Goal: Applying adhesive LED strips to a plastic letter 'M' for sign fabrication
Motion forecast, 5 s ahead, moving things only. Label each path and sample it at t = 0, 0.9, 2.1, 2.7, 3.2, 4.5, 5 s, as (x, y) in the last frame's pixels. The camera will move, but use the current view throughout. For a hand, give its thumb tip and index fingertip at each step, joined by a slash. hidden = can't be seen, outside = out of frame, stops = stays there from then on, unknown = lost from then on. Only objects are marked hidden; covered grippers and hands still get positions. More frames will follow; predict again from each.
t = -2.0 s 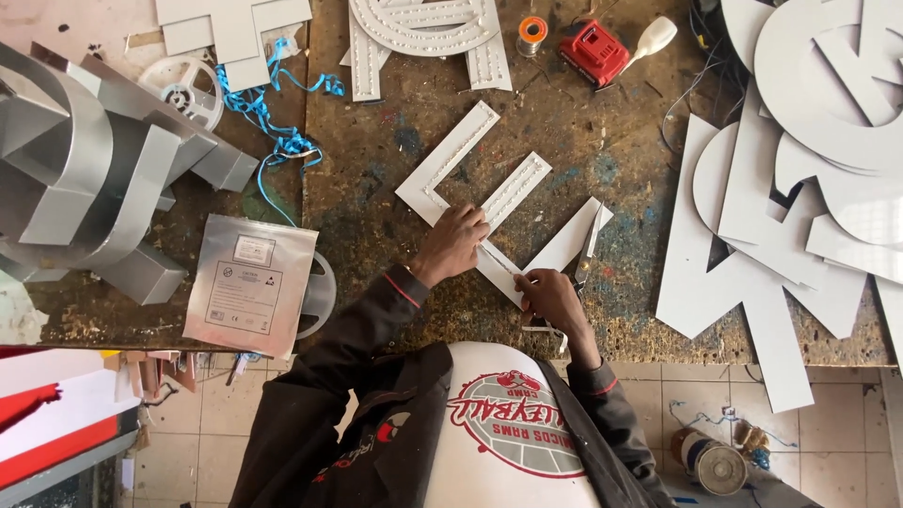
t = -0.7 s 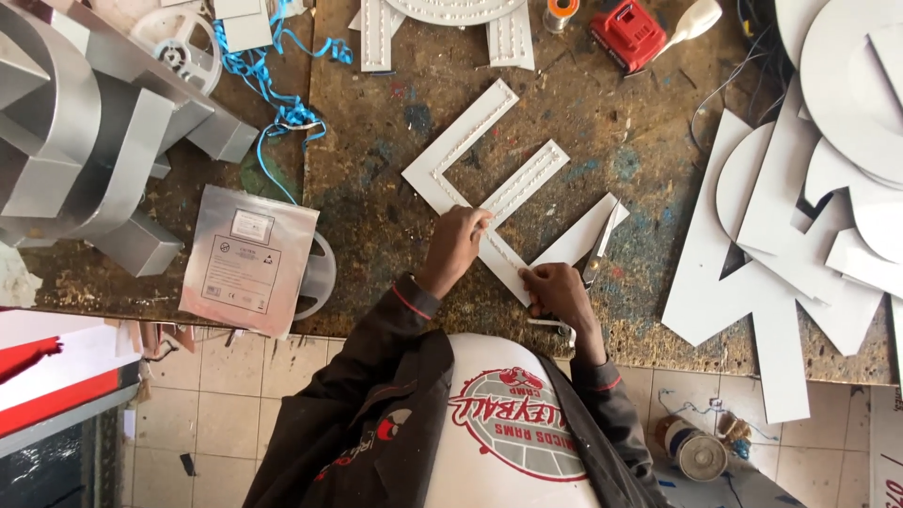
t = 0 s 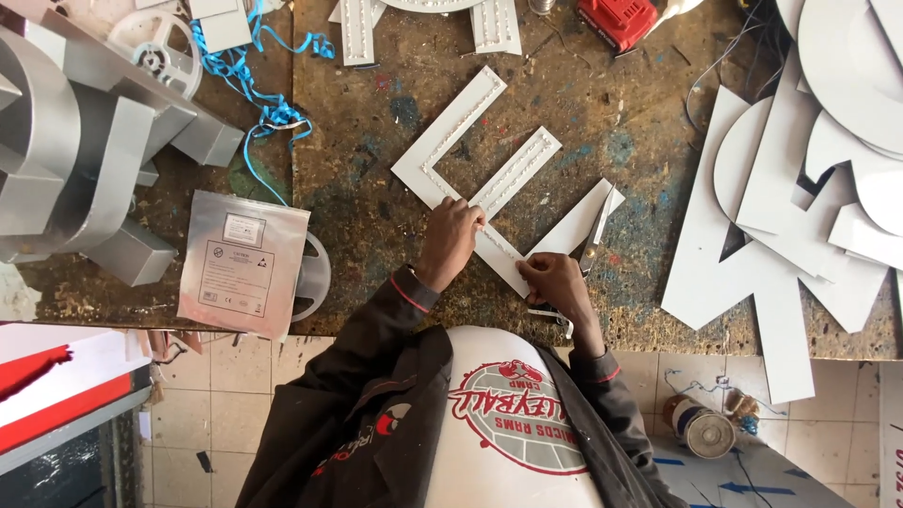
white plastic letter E: (488, 198) (488, 198) (466, 175) (460, 166) stops
white LED strip: (516, 260) (515, 261) (529, 280) (529, 281) (509, 264) (516, 233) (512, 226)
black-handled scissors: (588, 254) (588, 254) (593, 254) (615, 261) (602, 268) stops
left hand: (477, 226)/(476, 228) (475, 223)/(472, 224) (474, 262)/(481, 236) (480, 240)/(474, 239) (483, 242)/(473, 248) (476, 247)/(473, 250) (473, 248)/(473, 242)
right hand: (516, 268)/(524, 281) (512, 269)/(522, 282) (546, 259)/(559, 263) (548, 274)/(560, 269) (503, 274)/(510, 269) (526, 231)/(536, 229) (525, 223)/(533, 220)

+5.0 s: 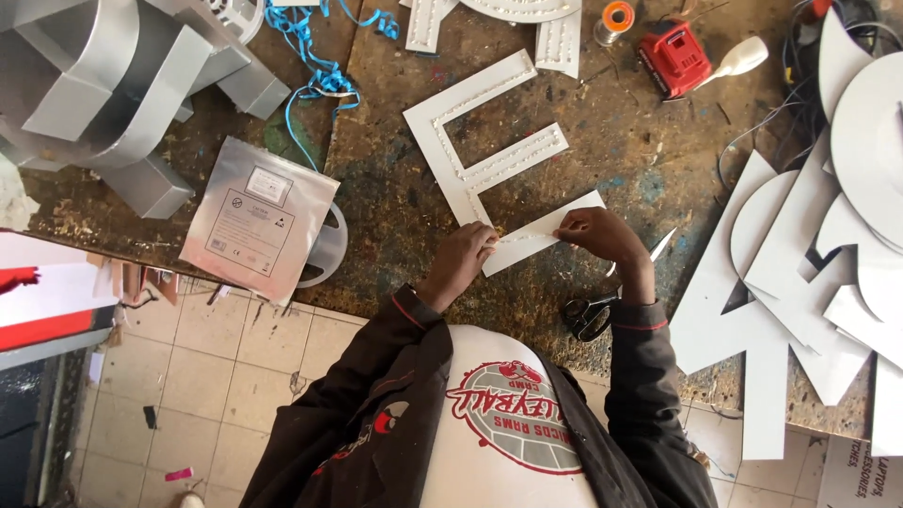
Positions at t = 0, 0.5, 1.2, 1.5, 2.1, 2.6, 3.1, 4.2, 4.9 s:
white LED strip: (536, 236) (539, 243) (536, 226) (535, 227) (536, 223) (533, 228) (543, 222) (565, 207) (575, 204)
left hand: (494, 249)/(495, 243) (498, 248)/(495, 247) (493, 245)/(494, 247) (493, 246)/(492, 245) (493, 260)/(499, 246) (491, 269)/(498, 251) (504, 261)/(505, 244) (566, 226)/(572, 205) (586, 202)/(580, 193)
right hand: (549, 236)/(556, 234) (557, 245)/(560, 244) (552, 221)/(557, 221) (553, 219)/(557, 220) (553, 216)/(562, 217) (545, 216)/(571, 217) (558, 213)/(571, 219) (599, 191)/(599, 196) (609, 178)/(602, 198)

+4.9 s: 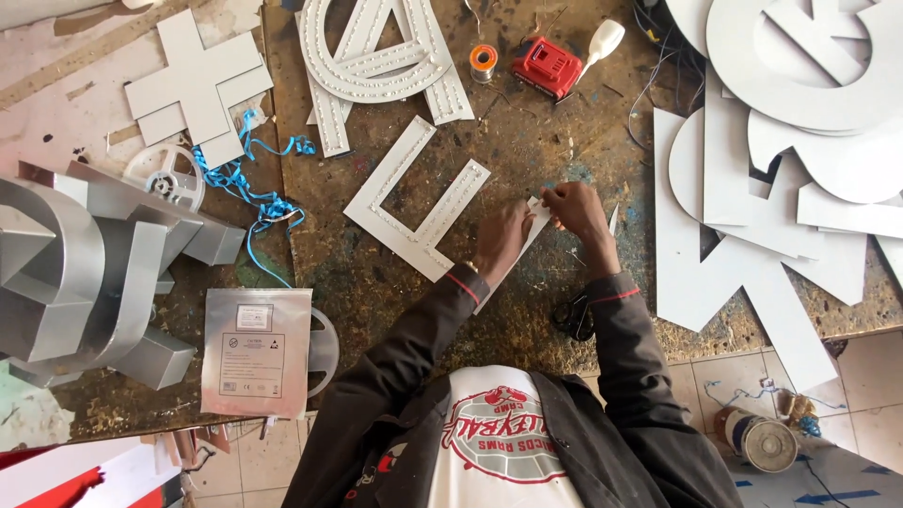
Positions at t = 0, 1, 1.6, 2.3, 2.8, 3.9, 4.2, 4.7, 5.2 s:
white LED strip: (525, 223) (532, 222) (534, 218) (533, 219) (537, 223) (543, 220) stops
left hand: (534, 217)/(527, 211) (537, 205)/(539, 195) (540, 198)/(539, 196) (536, 201)/(537, 198) (539, 205)/(539, 201) (550, 214)/(543, 223) (544, 213)/(538, 227) (546, 214)/(536, 225) (552, 227)/(543, 230)
right hand: (541, 191)/(545, 208) (549, 202)/(549, 217) (540, 202)/(540, 222) (538, 206)/(539, 222) (552, 213)/(548, 231) (549, 223)/(539, 226) (547, 239)/(537, 241) (549, 227)/(541, 230) (559, 234)/(560, 234)

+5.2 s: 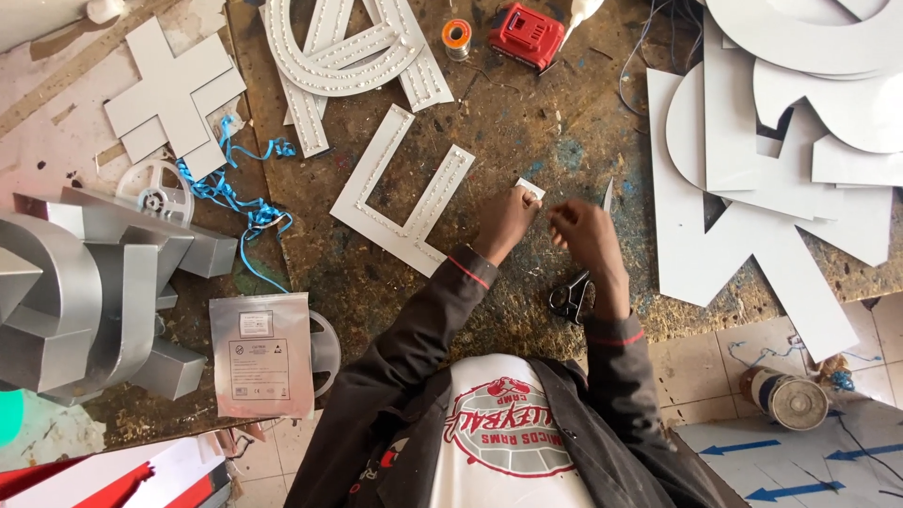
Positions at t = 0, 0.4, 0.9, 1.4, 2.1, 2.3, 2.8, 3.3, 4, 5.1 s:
white LED strip: (529, 196) (529, 196) (528, 194) (534, 192) (530, 194) (529, 196) (528, 200) (524, 206) (522, 214) (507, 225)
left hand: (541, 207)/(533, 210) (538, 205)/(527, 203) (540, 208)/(531, 205) (531, 204)/(530, 207) (536, 210)/(532, 212) (533, 212)/(529, 213) (529, 213)/(528, 211) (525, 212)/(522, 211) (522, 243)/(522, 224) (515, 233)/(514, 230)
right hand: (546, 216)/(548, 215) (540, 199)/(531, 193) (528, 197)/(529, 198) (533, 193)/(516, 194) (531, 205)/(529, 206) (528, 206)/(533, 205) (526, 212)/(531, 205) (529, 206)/(532, 200) (533, 200)/(543, 202) outside

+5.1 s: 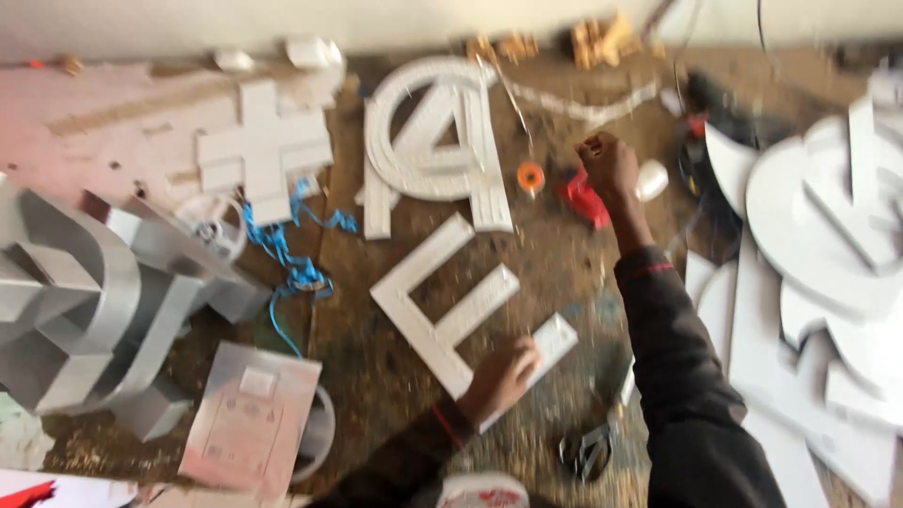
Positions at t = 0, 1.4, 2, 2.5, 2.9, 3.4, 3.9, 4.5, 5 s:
white LED strip: (590, 124) (521, 365) (528, 415) (523, 387) (518, 393) (515, 391) (503, 434) (508, 427) (518, 433)
left hand: (538, 364)/(538, 360) (451, 390)/(456, 380) (499, 426)/(507, 422) (486, 423)/(491, 422) (478, 424)/(479, 419) (473, 423)/(474, 422) (473, 445)/(469, 445) (488, 420)/(493, 398) (515, 433)/(515, 428)
right hand: (578, 143)/(585, 145) (576, 403)/(583, 392) (565, 415)/(554, 404) (547, 366)/(548, 361) (548, 363)/(550, 363) (542, 363)/(549, 364) (560, 388)/(556, 384) (536, 433)/(521, 437) (540, 418)/(532, 405)

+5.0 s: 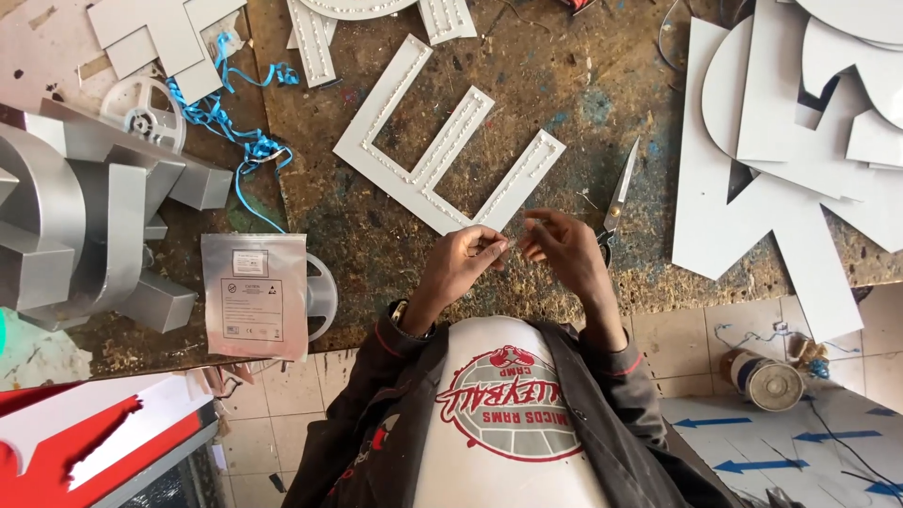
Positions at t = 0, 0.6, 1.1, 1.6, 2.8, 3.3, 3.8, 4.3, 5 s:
white LED strip: (508, 247) (469, 256) (417, 246) (436, 248) (524, 201) (533, 178) stops
left hand: (504, 246)/(505, 244) (450, 207)/(451, 198) (373, 226)/(360, 219) (391, 225)/(387, 224) (518, 200)/(527, 210) (526, 179)/(528, 197) (527, 179)/(525, 200) (527, 182)/(525, 203) (527, 180)/(534, 202)
right hand: (528, 226)/(520, 219) (486, 284)/(468, 276) (507, 243)/(502, 239) (485, 219)/(491, 208) (526, 191)/(532, 193) (541, 167)/(547, 167) (537, 170)/(544, 170) (535, 175)/(539, 174) (534, 169)/(545, 168)

